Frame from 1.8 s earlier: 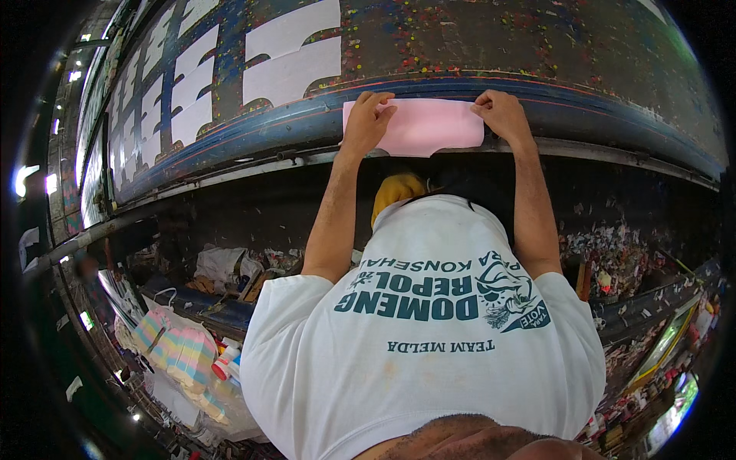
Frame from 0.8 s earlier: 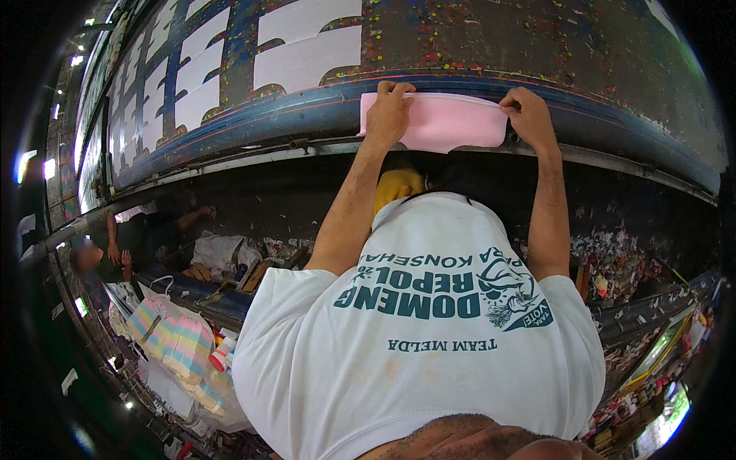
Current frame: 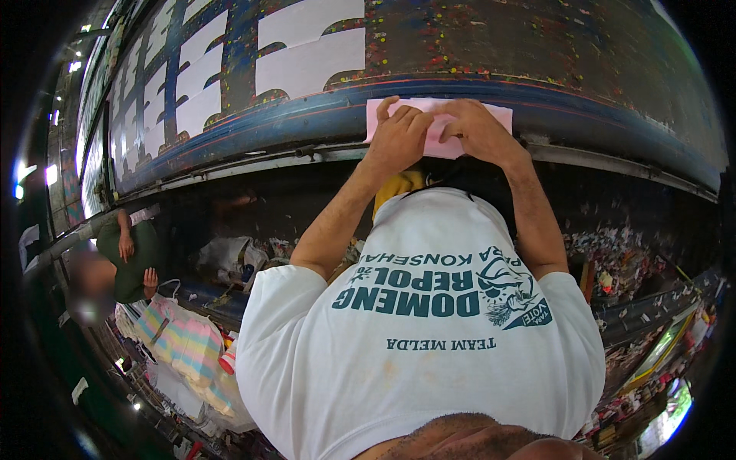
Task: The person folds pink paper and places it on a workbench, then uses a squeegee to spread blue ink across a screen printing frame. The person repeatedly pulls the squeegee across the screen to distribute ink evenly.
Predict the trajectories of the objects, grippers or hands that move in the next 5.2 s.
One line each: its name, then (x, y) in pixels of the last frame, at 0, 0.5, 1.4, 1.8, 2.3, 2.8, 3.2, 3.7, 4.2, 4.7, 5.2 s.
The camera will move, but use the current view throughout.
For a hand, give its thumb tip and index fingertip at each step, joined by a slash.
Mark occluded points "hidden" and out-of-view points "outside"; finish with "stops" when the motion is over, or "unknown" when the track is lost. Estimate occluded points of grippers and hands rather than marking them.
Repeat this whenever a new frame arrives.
stack of pink fabric pieces: (439, 127) (430, 122) (430, 122) (430, 122) (430, 122) (430, 122) (430, 122) (439, 128) (436, 126) (437, 134) (523, 141)
pale pink fabric cutout: hidden (451, 142) outside outside outside stops
left hand: (424, 125)/(432, 121) (410, 159)/(398, 148) (266, 5)/(261, 6) outside outside outside outside (382, 116)/(374, 98) (410, 133)/(401, 127) (412, 121)/(408, 94) (485, 128)/(484, 121)
right hand: (457, 134)/(444, 138) (511, 142)/(499, 140) outside outside outside outside (485, 60)/(488, 54) (512, 105)/(521, 117) (489, 131)/(500, 126) (486, 136)/(483, 127) (584, 135)/(584, 128)

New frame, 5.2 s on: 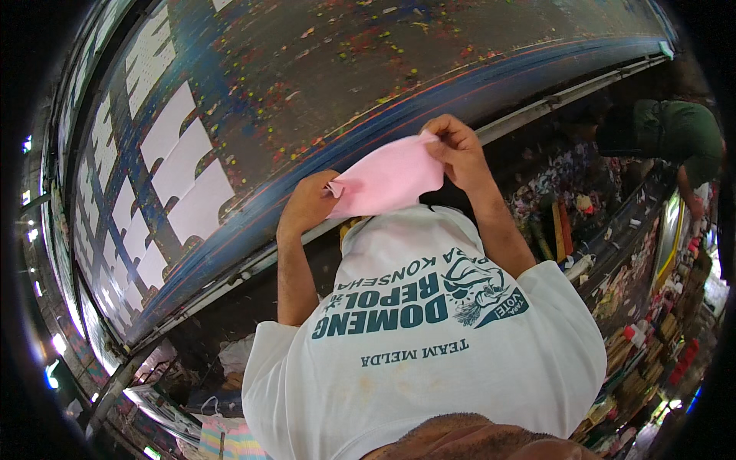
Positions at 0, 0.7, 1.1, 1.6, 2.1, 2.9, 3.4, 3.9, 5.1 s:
stack of pink fabric pieces: (386, 176) (491, 111) (498, 108) (494, 123) (494, 123) (494, 123) (494, 123) (494, 123) (485, 123)
pale pink fabric cutout: hidden hidden (498, 109) (460, 103) (336, 114) (331, 102) stops
left hand: (344, 190)/(342, 181) (481, 118)/(466, 94) (473, 136)/(478, 86) (400, 141)/(395, 135) (273, 126)/(272, 130) (282, 117)/(268, 111) (410, 81)/(382, 52) (303, 123)/(263, 118) (432, 128)/(426, 127)
right hand: (426, 144)/(425, 135) (506, 119)/(502, 94) (488, 109)/(478, 112) (499, 41)/(489, 26) (392, 74)/(378, 63) (387, 69)/(372, 48) (374, 47)/(364, 37) (390, 85)/(383, 82) (525, 90)/(530, 93)

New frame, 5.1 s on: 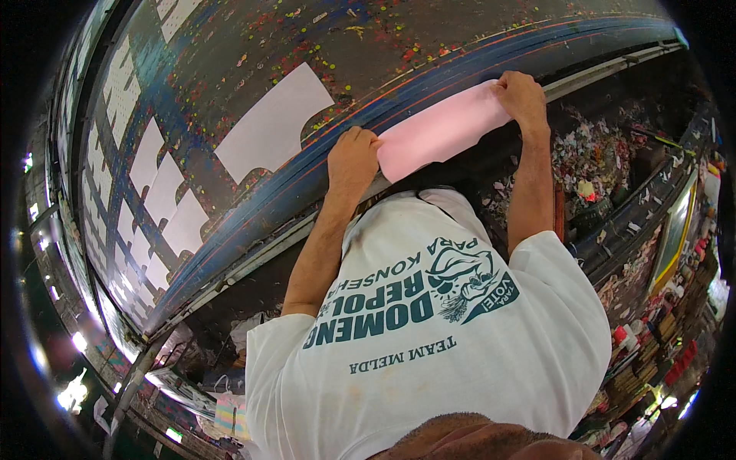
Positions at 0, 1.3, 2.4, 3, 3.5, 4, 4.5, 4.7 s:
pale pink fabric cutout: hidden (464, 146) (239, 89) stops
left hand: (380, 143)/(373, 142) (418, 181)/(427, 166) (210, 124)/(199, 115) (241, 99)/(211, 96) (367, 44)/(336, 12) (381, 139)/(376, 137) stops
right hand: (497, 85)/(504, 88) (533, 100)/(518, 102) (300, 43)/(293, 30) (294, 41)/(290, 26) (372, 66)/(362, 49) (492, 76)/(494, 73) (484, 91)/(484, 85) (483, 90)/(483, 85)

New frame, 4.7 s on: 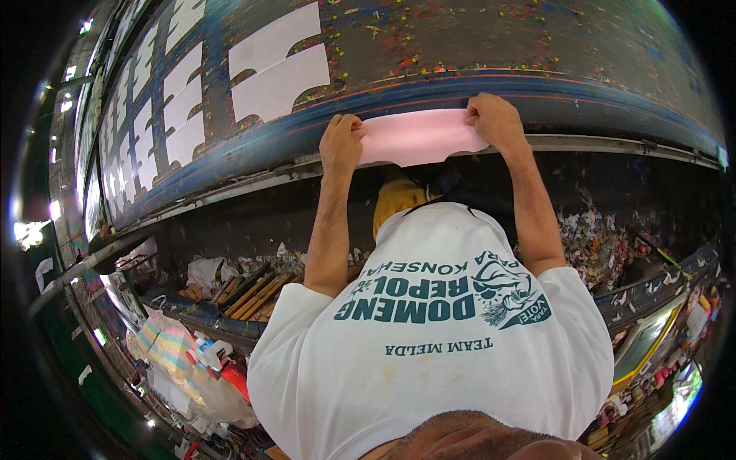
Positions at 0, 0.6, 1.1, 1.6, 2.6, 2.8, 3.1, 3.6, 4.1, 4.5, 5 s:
stack of pink fabric pieces: (419, 137) (415, 136) (367, 121) (367, 121) (367, 121) (367, 121) (367, 121) (367, 121) (367, 121) (367, 121) (379, 122)
pale pink fabric cutout: hidden hidden (402, 142) (324, 108) (269, 31) (272, 20) (271, 24) (270, 8) stops
left hand: (363, 129)/(358, 127) (354, 128)/(348, 126) (391, 132)/(388, 121) (358, 142)/(356, 100) (277, 93)/(278, 87) (258, 84)/(257, 78) (240, 40)/(242, 34) (243, 28)/(242, 18) outside (287, 4)/outside (297, 50)/(272, 29)
right hand: (472, 118)/(474, 114) (475, 117)/(476, 113) (398, 152)/(395, 127) (369, 66)/(366, 29) outside outside outside outside outside (502, 73)/(520, 81) (491, 124)/(505, 140)

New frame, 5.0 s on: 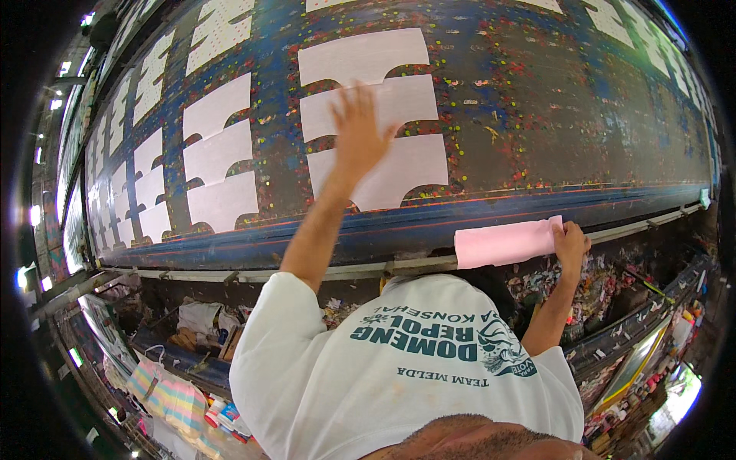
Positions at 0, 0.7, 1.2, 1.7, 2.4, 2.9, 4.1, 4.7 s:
stack of pink fabric pieces: (508, 243) (603, 272) (610, 273) (622, 246) (630, 226) stops
left hand: (399, 127)/(370, 91) (527, 260)/(529, 256) (555, 271)/(554, 259) (571, 240)/(571, 230) (602, 213)/(601, 210) (598, 216)/(597, 213) (591, 220)/(592, 213) (593, 222)/(592, 212)
right hand: (555, 224)/(561, 235) (620, 253)/(613, 254) (629, 244)/(625, 244) (636, 226)/(633, 229) (642, 206)/(640, 207) (643, 208)/(642, 207) (640, 247)/(641, 245) (637, 249)/(637, 246)

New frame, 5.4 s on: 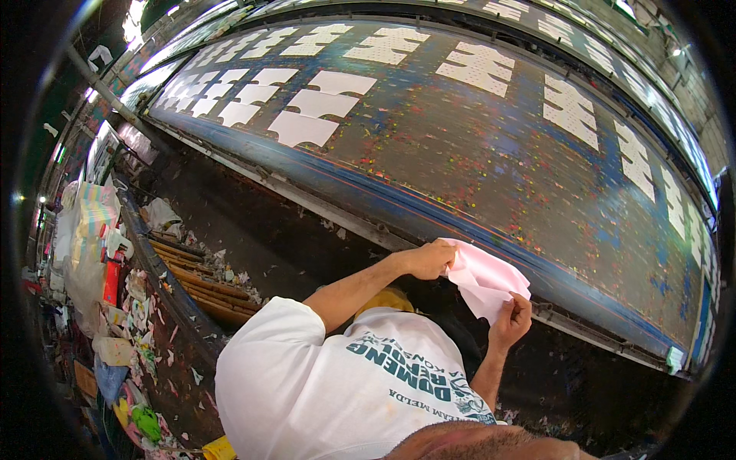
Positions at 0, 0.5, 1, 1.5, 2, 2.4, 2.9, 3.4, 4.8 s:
stack of pink fabric pieces: (495, 264) (495, 264) (495, 264) (495, 264) (495, 264) (495, 264) (495, 264) (495, 264) (474, 262)
pale pink fabric cutout: (481, 284) (482, 291) (425, 214) (421, 173) stops
left hand: (446, 270)/(448, 266) (427, 291)/(430, 285) (381, 186)/(380, 183) (385, 155)/(388, 146) (389, 156)/(394, 145) (450, 223)/(459, 191) (421, 183)/(417, 152) (463, 189)/(448, 158) (444, 222)/(442, 218)
right hand: (511, 298)/(511, 294) (540, 290)/(541, 287) (489, 254)/(487, 250) (475, 198)/(480, 185) (475, 200)/(481, 188) (474, 197)/(485, 188) (508, 255)/(511, 248) (529, 269)/(529, 262) (511, 278)/(513, 273)

